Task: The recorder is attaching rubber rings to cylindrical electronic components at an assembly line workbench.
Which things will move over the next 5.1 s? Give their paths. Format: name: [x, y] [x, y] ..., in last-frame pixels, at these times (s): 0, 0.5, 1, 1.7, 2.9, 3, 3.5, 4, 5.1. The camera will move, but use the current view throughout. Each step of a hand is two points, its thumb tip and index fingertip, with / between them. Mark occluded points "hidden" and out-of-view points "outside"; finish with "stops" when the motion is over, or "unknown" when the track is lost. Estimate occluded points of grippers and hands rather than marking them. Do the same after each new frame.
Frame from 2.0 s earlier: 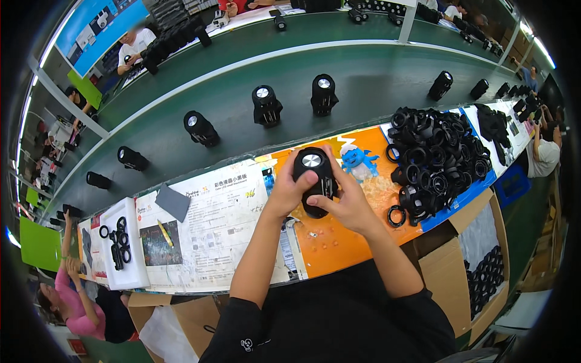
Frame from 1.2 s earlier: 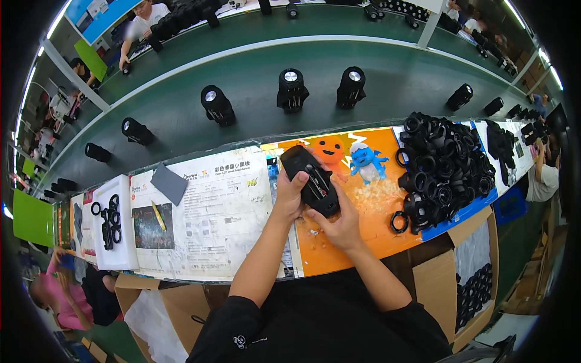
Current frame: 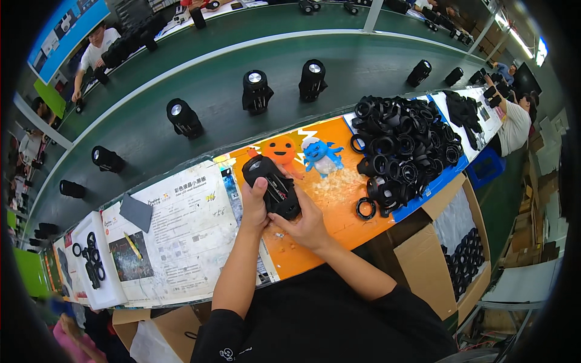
black cylindrical speaker: [271, 187] [271, 185] [267, 184] [237, 174] [182, 196] [185, 196] [196, 214] [203, 230] [104, 236]
round silver cap with black rim: hidden [291, 218] [291, 218] [291, 218] [297, 239] [298, 238] [298, 239] [301, 242] [112, 223]
left hand: [263, 178]/[273, 163] [259, 170]/[271, 161] [252, 164]/[271, 164] [210, 169]/[230, 153] [155, 205]/[165, 188] [160, 205]/[164, 191] [186, 215]/[170, 206] [208, 249]/[196, 211] [109, 229]/[94, 237]
right hand: [271, 216]/[293, 180] [356, 143]/[357, 135] [310, 161]/[305, 151] [296, 228]/[291, 206] [308, 237]/[298, 228] [306, 237]/[296, 228] [305, 242]/[298, 231] [307, 245]/[298, 233] [121, 223]/[114, 220]

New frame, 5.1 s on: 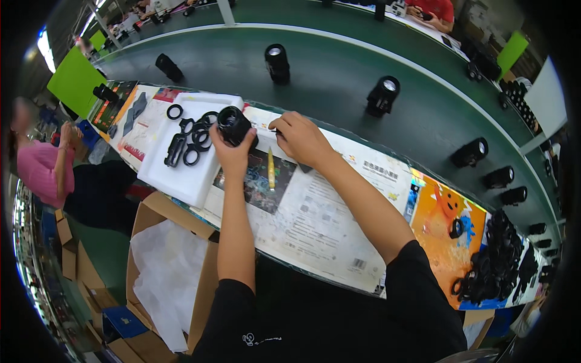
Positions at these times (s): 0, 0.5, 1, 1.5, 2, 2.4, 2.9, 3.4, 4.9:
black cylindrical speaker: [514, 195] [514, 195] [514, 195] [514, 195] [514, 195] [530, 208] [475, 238] [404, 192] [394, 200]
left hand: [254, 129]/[221, 119] [258, 131]/[226, 118] [264, 137]/[223, 118] [203, 137]/[195, 136] [421, 200]/[418, 201] [436, 203]/[431, 203] [469, 236]/[473, 213] [423, 191]/[419, 169] [426, 214]/[429, 193]
right hand: [279, 137]/[274, 128] [264, 130]/[266, 122] [299, 116]/[306, 126] [435, 239]/[425, 244] [541, 209]/[542, 206] [520, 201]/[527, 197] [487, 244]/[496, 228] [400, 222]/[413, 199] [394, 230]/[417, 204]

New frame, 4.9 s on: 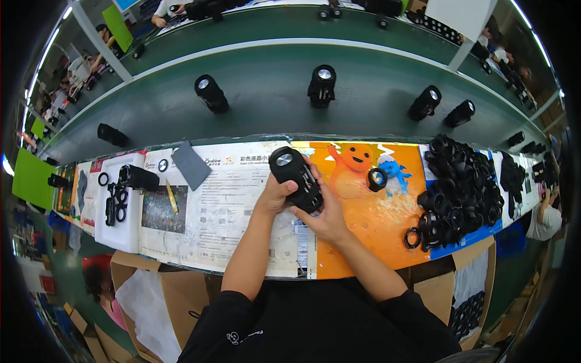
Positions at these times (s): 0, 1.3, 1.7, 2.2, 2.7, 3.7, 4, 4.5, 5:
black cylindrical speaker: [296, 180] [313, 191] [311, 193] [317, 191] [328, 196] [259, 133] [228, 104] [298, 101] [298, 101]
black cylindrical speaker: [425, 103] [425, 103] [425, 103] [425, 103] [425, 103] [453, 110] [439, 107] [366, 179] [318, 180]
black rubber ring: [377, 180] [321, 169] [321, 171] [322, 174] hidden hidden hidden hidden hidden
left hand: [298, 185]/[308, 161] [326, 195]/[322, 162] [324, 194]/[323, 162] [333, 194]/[326, 163] [331, 205]/[326, 187] [243, 159]/[240, 128] [227, 114]/[221, 84] [352, 201]/[341, 159] [314, 169]/[311, 145]
right hand: [294, 210]/[314, 174] [335, 170]/[333, 168] [335, 182]/[321, 168] [336, 182]/[315, 178] [296, 164]/[303, 174] [454, 103]/[462, 97] [435, 112]/[446, 96] [339, 180]/[361, 147] [315, 214]/[330, 181]

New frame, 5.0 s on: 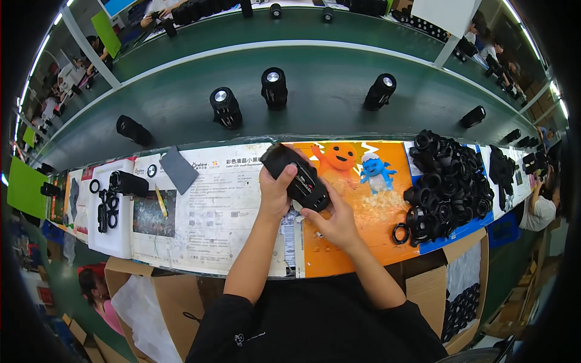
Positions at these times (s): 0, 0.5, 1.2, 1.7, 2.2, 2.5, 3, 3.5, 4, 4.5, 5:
black cylindrical speaker: [296, 177] [304, 181] [307, 183] [307, 181] [305, 180] [305, 180] [319, 188] [320, 187] [322, 187] [329, 198] [319, 189]
black rubber ring: hidden hidden hidden [425, 162] [361, 176] [362, 179] [327, 166] [327, 172] [328, 173] hidden hidden
left hand: [299, 169]/[296, 145] [307, 176]/[308, 156] [304, 178]/[305, 161] [307, 183]/[307, 158] [299, 165]/[308, 158] [294, 163]/[308, 158] [334, 194]/[324, 167] [337, 196]/[326, 165] [336, 194]/[326, 164] [342, 210]/[332, 176] [319, 210]/[306, 176]
right hand: [303, 213]/[317, 181] [303, 215]/[314, 187] [339, 197]/[344, 180] [430, 163]/[434, 156] [373, 173]/[366, 169] [363, 185]/[365, 182] [338, 163]/[330, 162] [339, 184]/[332, 174] [342, 188]/[321, 177] [313, 169]/[315, 175] [386, 104]/[387, 96]

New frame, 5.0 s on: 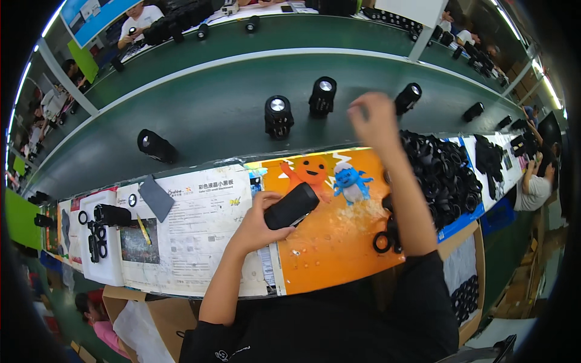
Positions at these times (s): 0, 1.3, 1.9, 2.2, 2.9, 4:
black cylindrical speaker: [290, 207] [245, 121] stops
black cylindrical speaker: [408, 98] [271, 206] [269, 208] [281, 207] [278, 205] [282, 212]
black rubber ring: hidden hidden hidden hidden [374, 169] [291, 190]
left hand: [293, 229]/[277, 195] [275, 198]/[284, 173] [269, 200]/[281, 178] [271, 198]/[282, 181] [291, 203]/[285, 183] [305, 218]/[298, 179]
right hand: [355, 110]/[355, 102] [284, 234]/[297, 198] [282, 236]/[301, 199] [284, 239]/[299, 201] [380, 171]/[385, 166] [304, 198]/[301, 193]

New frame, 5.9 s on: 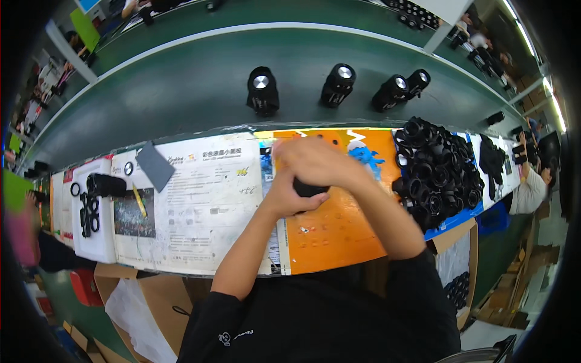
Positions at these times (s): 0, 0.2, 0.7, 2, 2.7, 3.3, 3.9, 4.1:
black cylindrical speaker: [390, 93] [390, 93] [390, 93] [390, 93] [398, 108] [395, 103] [433, 107] [433, 107]
black cylindrical speaker: [309, 187] [316, 189] [314, 173] [226, 91] [298, 77] stops
black cylindrical speaker: [416, 83] [416, 83] hidden [380, 188] [298, 175] stops
left hand: [319, 194]/[309, 160] [319, 201]/[315, 172] [298, 199]/[286, 164] [229, 92]/[218, 65] [291, 158]/[309, 157] [297, 164]/[311, 162] [298, 166]/[308, 155] [304, 181]/[310, 154]
right hand: [281, 146]/[289, 158] [281, 159]/[288, 167] [409, 72]/[408, 60] [374, 198]/[394, 165] [383, 107]/[402, 95] [388, 105]/[401, 97] [451, 93]/[451, 94] [373, 164]/[373, 146]

